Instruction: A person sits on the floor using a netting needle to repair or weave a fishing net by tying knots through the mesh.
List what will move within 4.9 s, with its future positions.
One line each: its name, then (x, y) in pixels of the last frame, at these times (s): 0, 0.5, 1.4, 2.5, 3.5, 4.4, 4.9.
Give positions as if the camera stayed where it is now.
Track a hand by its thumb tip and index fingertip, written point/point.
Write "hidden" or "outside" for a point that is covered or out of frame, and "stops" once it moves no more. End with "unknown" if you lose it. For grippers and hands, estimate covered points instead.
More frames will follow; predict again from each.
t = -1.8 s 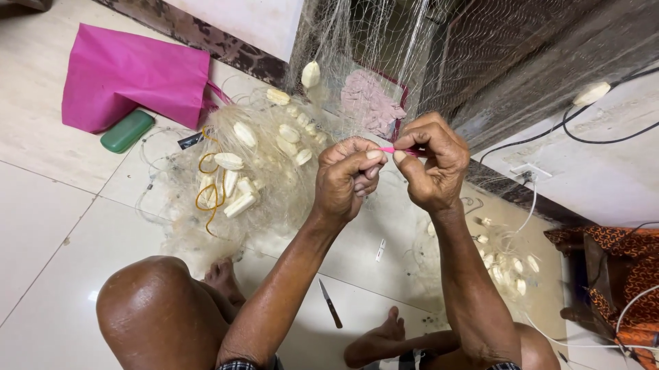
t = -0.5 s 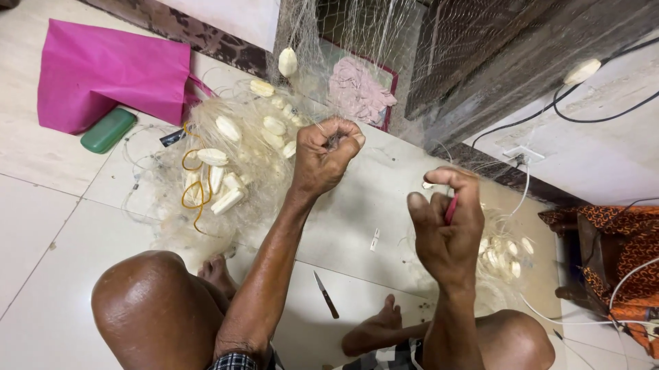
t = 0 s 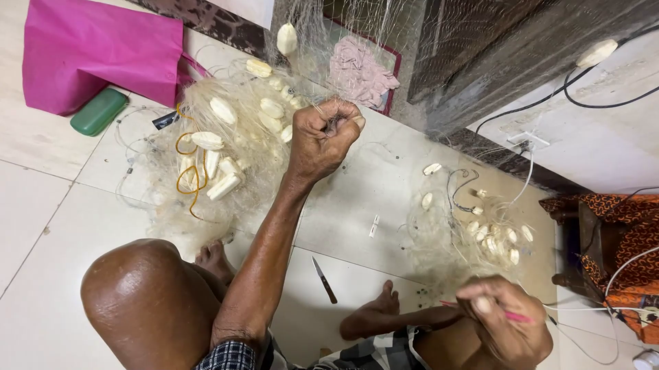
pink netting needle: (488, 310) (530, 333) (390, 342) (409, 323) (405, 91) (384, 112) (365, 112)
translucent fishing net with floats: (321, 87) (327, 89) (327, 94) (322, 78) (316, 75) (326, 76) (322, 69)
left hand: (356, 125)/(362, 126) (360, 126)/(366, 128) (352, 132)/(359, 133) (347, 116)/(345, 117) (348, 114)/(346, 112) (356, 130)/(353, 123) (356, 108)/(349, 107)
right hand: (479, 303)/(462, 292) (571, 339)/(551, 324) (381, 329)/(364, 342) (431, 297)/(409, 303) (413, 102)/(391, 65) (381, 118)/(373, 95) (371, 114)/(364, 105)

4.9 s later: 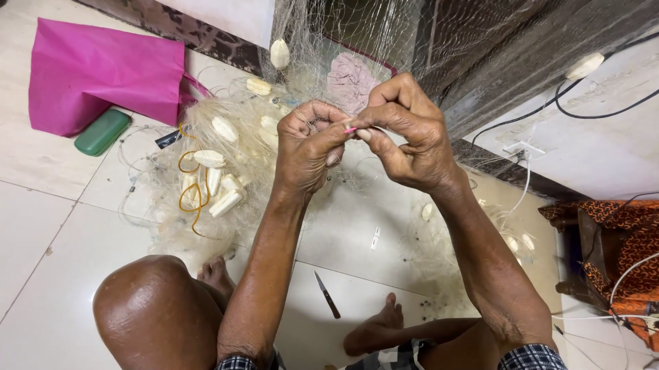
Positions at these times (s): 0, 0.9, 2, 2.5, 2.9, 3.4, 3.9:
pink netting needle: (356, 129) (410, 223) (541, 225) (479, 197) (494, 185) (402, 305) (316, 320)
translucent fishing net with floats: (314, 90) (317, 89) (313, 92) (319, 88) (318, 88) (323, 104) (334, 115)
left hand: (348, 126)/(341, 125) (358, 139)/(360, 113) (353, 141)/(356, 128) (353, 137)/(356, 129) (338, 140)/(352, 138) (342, 143)/(353, 143) (361, 153)/(367, 146)
right hand: (362, 131)/(355, 124) (428, 273)/(441, 275) (506, 221)/(503, 212) (471, 163)/(469, 169) (503, 144)/(499, 150) (368, 306)/(358, 303) (287, 304)/(276, 283)

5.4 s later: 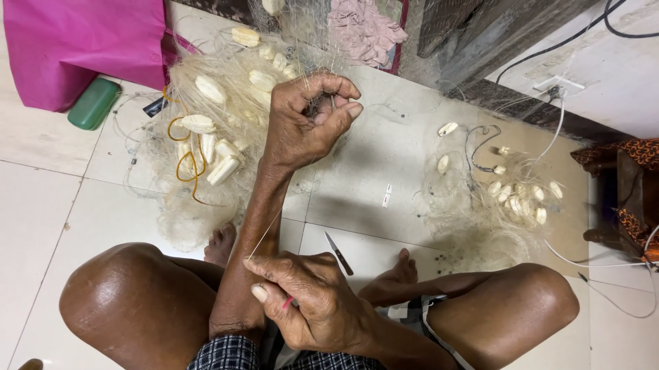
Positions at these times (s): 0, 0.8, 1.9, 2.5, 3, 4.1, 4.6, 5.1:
pink netting needle: (289, 302) (525, 127) (376, 80) (355, 85) (375, 200) (460, 270) (351, 295) hidden
translucent fishing net with floats: (311, 60) (288, 38) (298, 39) (303, 44) (299, 40) (297, 51) (300, 52) (305, 57)
left hand: (355, 111)/(353, 98) (315, 83)/(319, 86) (339, 84)/(341, 83) (351, 95)/(353, 90) (351, 85)/(353, 88) (337, 95)/(339, 96) (342, 96)/(347, 97) (352, 101)/(355, 102)
right hand: (262, 287)/(247, 261) (543, 77)/(505, 104) (358, 72)/(360, 66) (342, 94)/(355, 73) (416, 249)/(389, 224) (453, 245)/(450, 237) (332, 286)/(325, 274) (322, 312)/(313, 305)

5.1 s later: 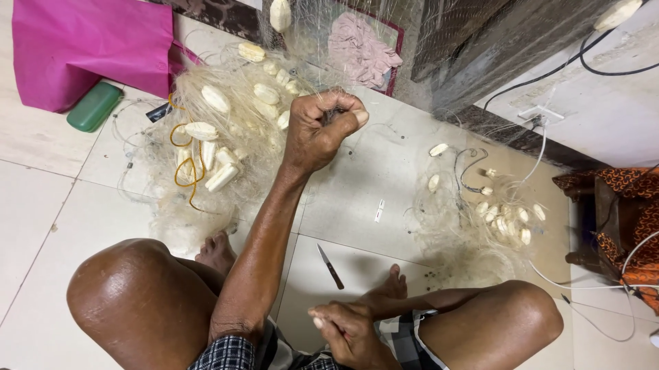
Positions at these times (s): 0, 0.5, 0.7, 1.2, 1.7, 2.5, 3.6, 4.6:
pink netting needle: hidden hidden hidden (510, 312) (492, 120) (394, 106) (379, 114) (316, 248)
translucent fishing net with floats: (319, 76) (319, 77) (318, 76) (311, 65) (306, 62) (314, 67) (317, 73) (327, 74)
left hand: (360, 119)/(362, 120) (367, 120)/(362, 110) (366, 113)/(359, 106) (348, 106)/(350, 107) (335, 104)/(336, 109) (356, 116)/(351, 120) (368, 124)/(362, 127) (377, 129)/(380, 127)
right hand: (318, 322)/(310, 315) (325, 355)/(324, 357) (328, 359)/(331, 363) (482, 306)/(468, 305) (505, 91)/(485, 59) (381, 85)/(385, 73) (390, 92)/(402, 77) (270, 277)/(265, 297)

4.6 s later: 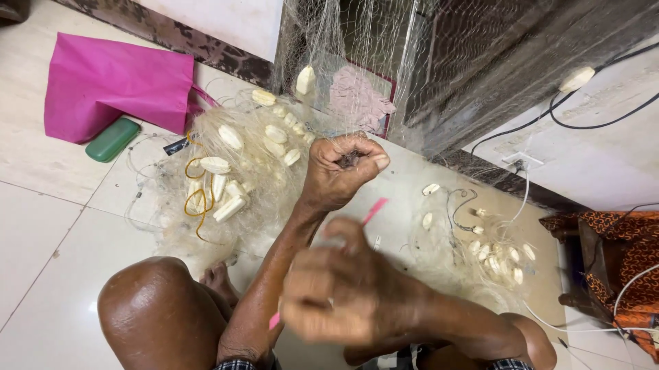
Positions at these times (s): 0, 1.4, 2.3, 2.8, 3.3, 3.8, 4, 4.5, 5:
pink netting needle: (329, 262) (549, 269) (535, 304) (502, 326) (406, 341) (385, 323) (394, 317) (367, 317) (374, 328)
translucent fishing net with floats: (340, 121) (324, 120) (321, 117) (322, 117) (324, 119) (319, 118) (320, 118) (323, 119) (314, 107)
left hand: (379, 165)/(382, 163) (354, 156)/(358, 157) (344, 158)/(345, 160) (345, 159)/(347, 161) (345, 164)/(352, 165) (339, 153)/(341, 153) (340, 150)/(345, 152) (345, 153)/(351, 156) (344, 144)/(331, 142)
right hand: (289, 287)/(286, 302) (599, 279)/(581, 259) (533, 282)/(525, 278) (491, 311)/(484, 302) (371, 332)/(362, 329) (361, 316)/(350, 315) (370, 310)/(361, 303) (349, 311)/(339, 308) (355, 321)/(341, 318)

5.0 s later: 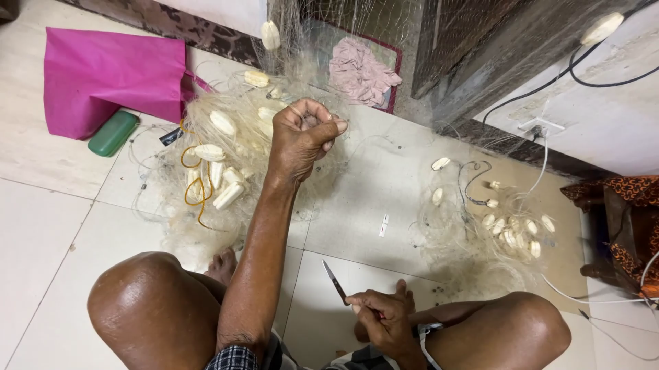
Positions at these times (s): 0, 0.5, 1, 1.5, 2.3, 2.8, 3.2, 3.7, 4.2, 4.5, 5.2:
pink netting needle: (381, 314) (425, 297) (480, 166) (421, 92) (336, 134) (322, 257) (472, 228) (489, 253) (513, 224) (524, 243) (478, 234)
translucent fishing net with floats: (304, 87) (301, 88) (296, 85) (278, 85) (283, 90) (293, 90) (283, 88) (281, 87) (289, 89) (293, 84) (308, 97)
left hand: (339, 126)/(325, 124) (331, 122)/(332, 116) (335, 120)/(332, 111) (324, 124)/(325, 118) (330, 133)/(334, 123) (335, 132)/(337, 126) (315, 127)/(319, 121) (316, 128)/(320, 122) (322, 138)/(325, 133) (320, 131)/(332, 134) (326, 136)/(336, 137)
right hand: (361, 308)/(347, 305) (404, 286)/(398, 279) (474, 169)/(476, 136) (399, 91)/(378, 91) (340, 138)/(332, 121) (297, 275)/(304, 284) (455, 214)/(453, 193) (498, 233)/(484, 236) (551, 195)/(540, 197) (576, 217)/(543, 225) (487, 216)/(482, 235)

